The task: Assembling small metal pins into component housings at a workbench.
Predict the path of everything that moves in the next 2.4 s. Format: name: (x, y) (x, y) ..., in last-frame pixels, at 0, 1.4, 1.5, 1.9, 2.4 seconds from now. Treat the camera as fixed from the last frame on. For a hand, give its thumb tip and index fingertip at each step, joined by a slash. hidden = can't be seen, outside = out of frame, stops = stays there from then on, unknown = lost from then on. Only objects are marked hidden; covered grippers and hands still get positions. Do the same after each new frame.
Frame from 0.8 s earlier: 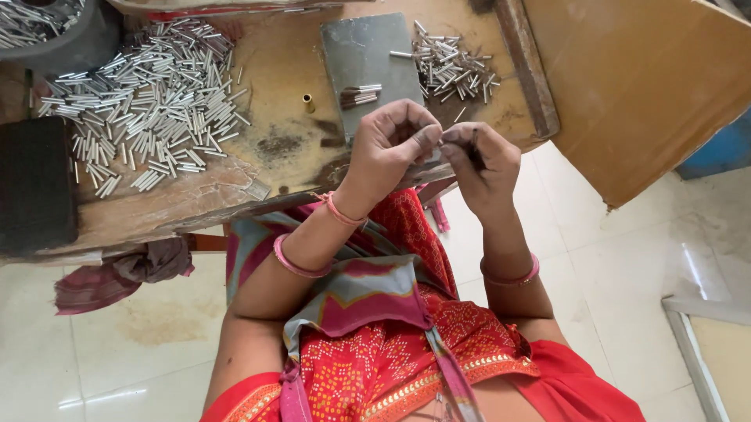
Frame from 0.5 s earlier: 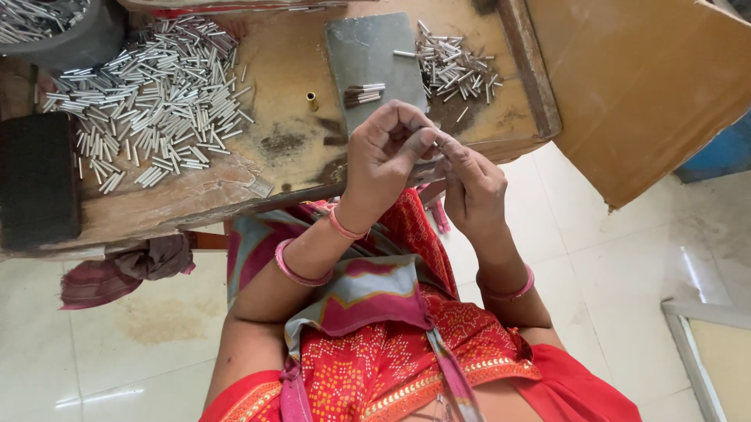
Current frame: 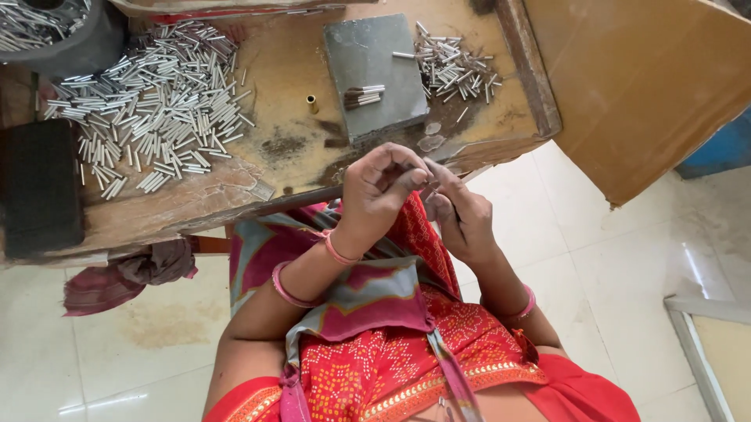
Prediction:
small silver tube with brown bristles: (429, 179) (438, 197) (436, 196) (413, 142) (362, 96)
left hand: (420, 172)/(417, 166) (432, 189)/(428, 182) (430, 186)/(425, 181) (401, 148)/(401, 142) (434, 152)/(433, 140)
right hand: (439, 192)/(431, 161) (441, 198)/(443, 197) (441, 198)/(443, 197) (469, 125)/(468, 126) (450, 136)/(456, 124)

